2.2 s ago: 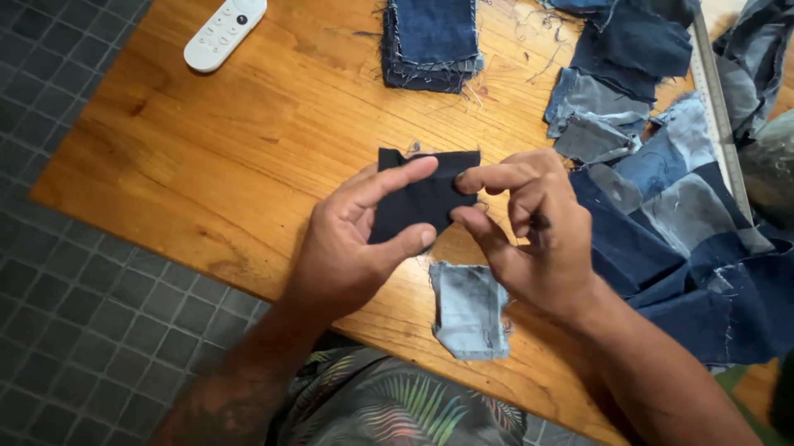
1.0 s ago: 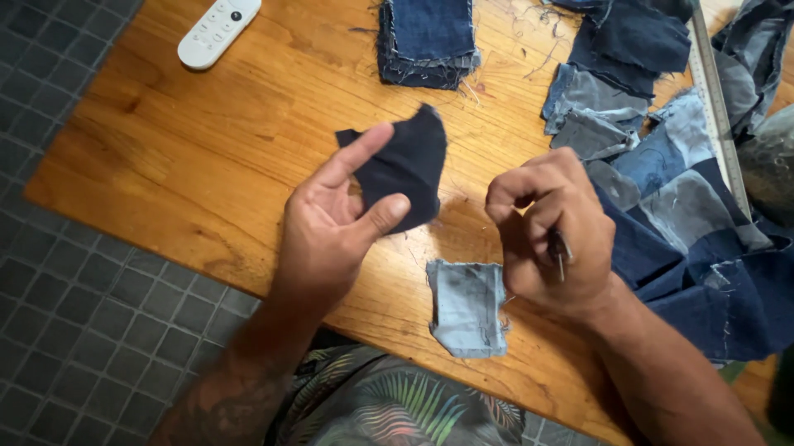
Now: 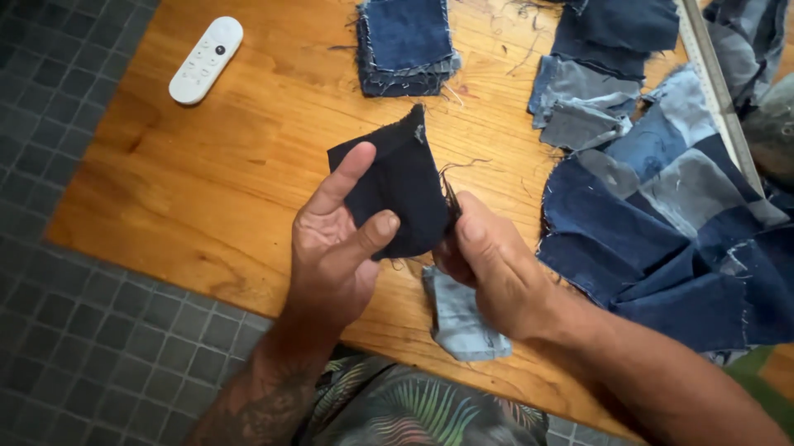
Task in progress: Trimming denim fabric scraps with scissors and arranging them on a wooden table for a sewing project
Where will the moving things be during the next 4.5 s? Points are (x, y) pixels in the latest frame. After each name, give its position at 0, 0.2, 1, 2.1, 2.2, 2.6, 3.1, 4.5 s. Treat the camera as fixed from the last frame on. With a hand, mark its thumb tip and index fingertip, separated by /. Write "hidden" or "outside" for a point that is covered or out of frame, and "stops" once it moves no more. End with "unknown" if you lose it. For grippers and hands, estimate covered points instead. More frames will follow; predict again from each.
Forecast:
dark navy denim square: (397, 188) (407, 193) (405, 193) (392, 207) (409, 224) (417, 220) (428, 204) (409, 268)
blue-handled thread snips: (452, 204) (459, 204) (466, 200) (527, 157) (508, 173) (490, 201) (522, 189) (488, 226)
left hand: (393, 221)/(373, 147) (405, 223)/(387, 150) (408, 222)/(383, 156) (403, 213)/(382, 180) (423, 223)/(411, 192) (417, 231)/(400, 174) (359, 196)/(351, 176) (426, 289)/(432, 213)
right hand: (467, 220)/(453, 256) (474, 219)/(458, 243) (479, 211)/(477, 234) (501, 132)/(487, 178) (480, 155)/(454, 146) (438, 207)/(440, 199) (475, 180)/(477, 180) (485, 252)/(473, 208)

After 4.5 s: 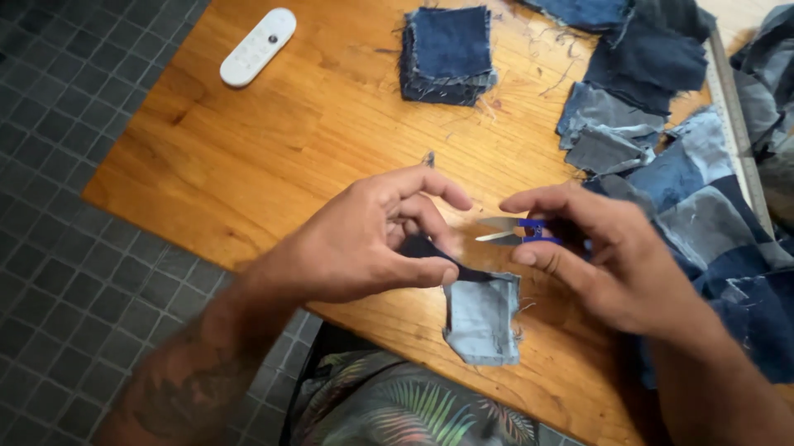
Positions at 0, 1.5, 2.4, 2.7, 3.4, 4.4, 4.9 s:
dark navy denim square: (444, 260) (457, 241) (461, 244) (475, 252) (479, 255) (478, 264) (484, 258)
blue-handled thread snips: (521, 230) (512, 244) (548, 240) (559, 228) hidden (563, 237) (577, 228)
left hand: (460, 281)/(471, 211) (482, 250)/(452, 153) (486, 257)/(474, 162) (483, 237)/(482, 221) (480, 225)/(475, 219) (495, 241)/(490, 234) (503, 263)/(489, 215)
right hand: (516, 254)/(507, 211) (510, 260)/(508, 241) (505, 247)/(507, 245) (522, 229)/(524, 222) (582, 203)/(538, 214) (513, 255)/(515, 226) (512, 251)/(526, 245)

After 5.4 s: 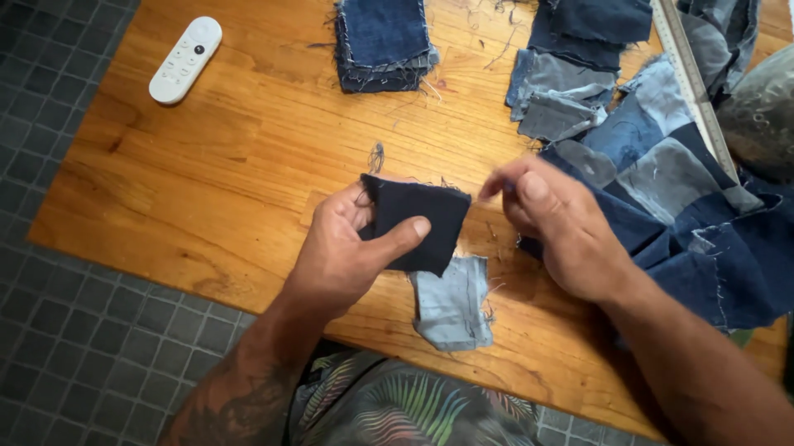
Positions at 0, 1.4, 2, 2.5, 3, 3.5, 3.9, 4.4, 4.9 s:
dark navy denim square: (416, 223) (427, 246) (437, 254) (415, 221) (428, 236) (428, 231) (429, 245) (444, 243) (452, 243)
blue-handled thread snips: (509, 187) (509, 208) (515, 201) (520, 195) (512, 200) (536, 204) (546, 270) (505, 338) (468, 332)
left hand: (426, 224)/(423, 195) (437, 236)/(449, 221) (438, 238)/(445, 215) (419, 219)/(419, 202) (448, 238)/(449, 226) (439, 242)/(431, 252) (449, 250)/(438, 234) (441, 239)/(391, 266) (435, 252)/(458, 234)
right hand: (529, 180)/(484, 199) (468, 226)/(482, 230) (466, 234)/(464, 223) (478, 208)/(485, 209) (469, 216)/(477, 227) (483, 216)/(485, 225) (484, 250)/(484, 243) (483, 263)/(477, 265) (471, 261)/(464, 268)

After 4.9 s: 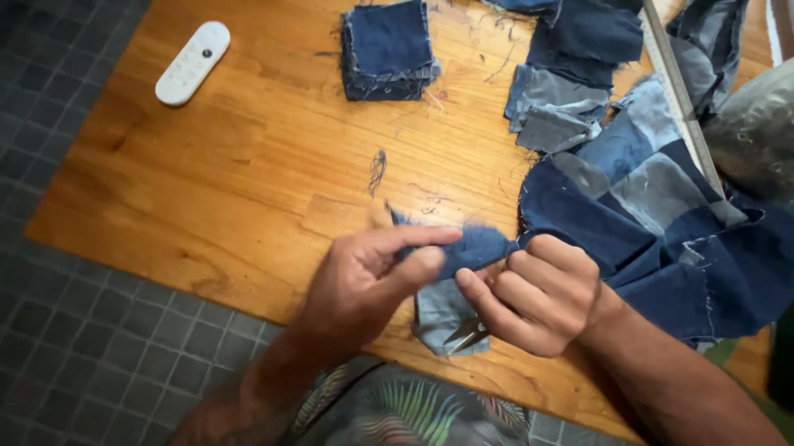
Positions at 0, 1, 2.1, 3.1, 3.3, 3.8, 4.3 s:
dark navy denim square: (454, 248) (424, 228) (420, 221) (418, 212) (419, 210) (426, 215) (430, 209)
blue-handled thread snips: (469, 334) (458, 247) (462, 259) (462, 251) (456, 248) (510, 216) (512, 260)
left hand: (437, 256)/(459, 240) (434, 267)/(440, 221) (432, 261)/(437, 215) (423, 254)/(438, 217) (433, 254)/(440, 216) (439, 269)/(436, 207) (446, 262)/(441, 207)
right hand: (472, 265)/(466, 272) (484, 249)/(457, 221) (470, 270)/(466, 242) (463, 259)/(476, 247) (467, 255)/(465, 247) (459, 254)/(471, 212) (460, 257)/(464, 222)

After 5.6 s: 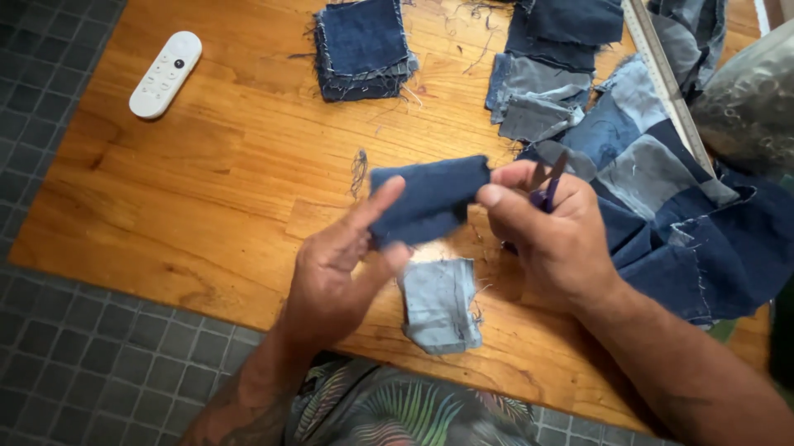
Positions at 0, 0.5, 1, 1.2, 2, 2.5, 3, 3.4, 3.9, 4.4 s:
dark navy denim square: (427, 199) (424, 207) (359, 12) (358, 32) (348, 20) (333, 40) stops
light blue denim square: (440, 305) (440, 305) (440, 305) (440, 305) (440, 305) (440, 305) (445, 306) (445, 293) (439, 276) (454, 302)
blue-handled thread snips: (547, 188) (534, 195) outside outside (418, 58) outside (714, 41) (524, 267) (539, 266) (523, 282)
left hand: (405, 253)/(398, 187) (372, 218)/(374, 182) (322, 45)/outside (340, 43)/(336, 40) (314, 49)/outside (418, 46)/outside (457, 267)/(449, 263) (449, 298)/(436, 284) (432, 278)/(422, 220) (443, 277)/(405, 292)
right hand: (489, 198)/(494, 187) (484, 199)/(496, 190) outside/(431, 14) (396, 10)/(409, 13) (427, 68)/(417, 17) (604, 11)/(624, 16) (677, 26)/(669, 28) (468, 316)/(458, 242) (486, 280)/(483, 275) (527, 295)/(496, 272)

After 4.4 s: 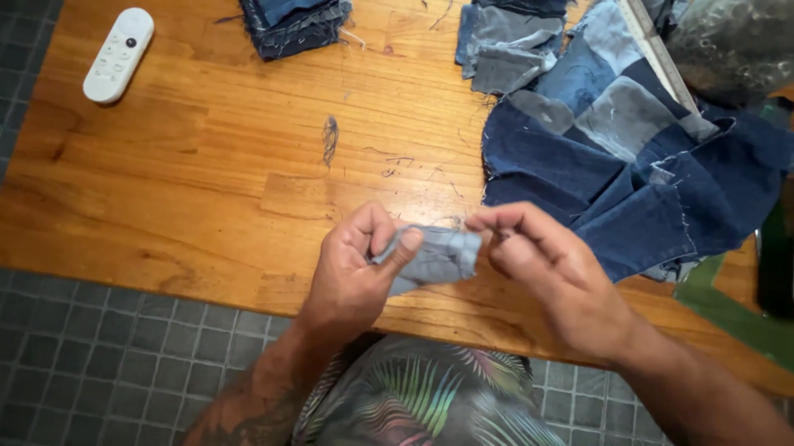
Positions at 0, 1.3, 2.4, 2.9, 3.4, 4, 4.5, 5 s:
light blue denim square: (429, 256) (426, 278) (444, 293) (454, 248) (440, 245) (406, 237) (388, 233) (394, 237)
blue-handled thread snips: (499, 232) (489, 273) (520, 244) (547, 216) (519, 229) (488, 202) (496, 200) (496, 200)
left hand: (418, 233)/(380, 253) (460, 286)/(428, 224) (446, 263)/(464, 223) (423, 217)/(428, 217) (409, 206)/(410, 202) (398, 229)/(399, 206) (381, 268)/(364, 186) (385, 259)/(376, 185)
right hand: (502, 243)/(472, 225) (477, 285)/(463, 274) (480, 263)/(474, 261) (509, 231)/(519, 247) (484, 223)/(501, 254) (477, 212)/(501, 187) (423, 324)/(420, 238) (399, 298)/(391, 243)

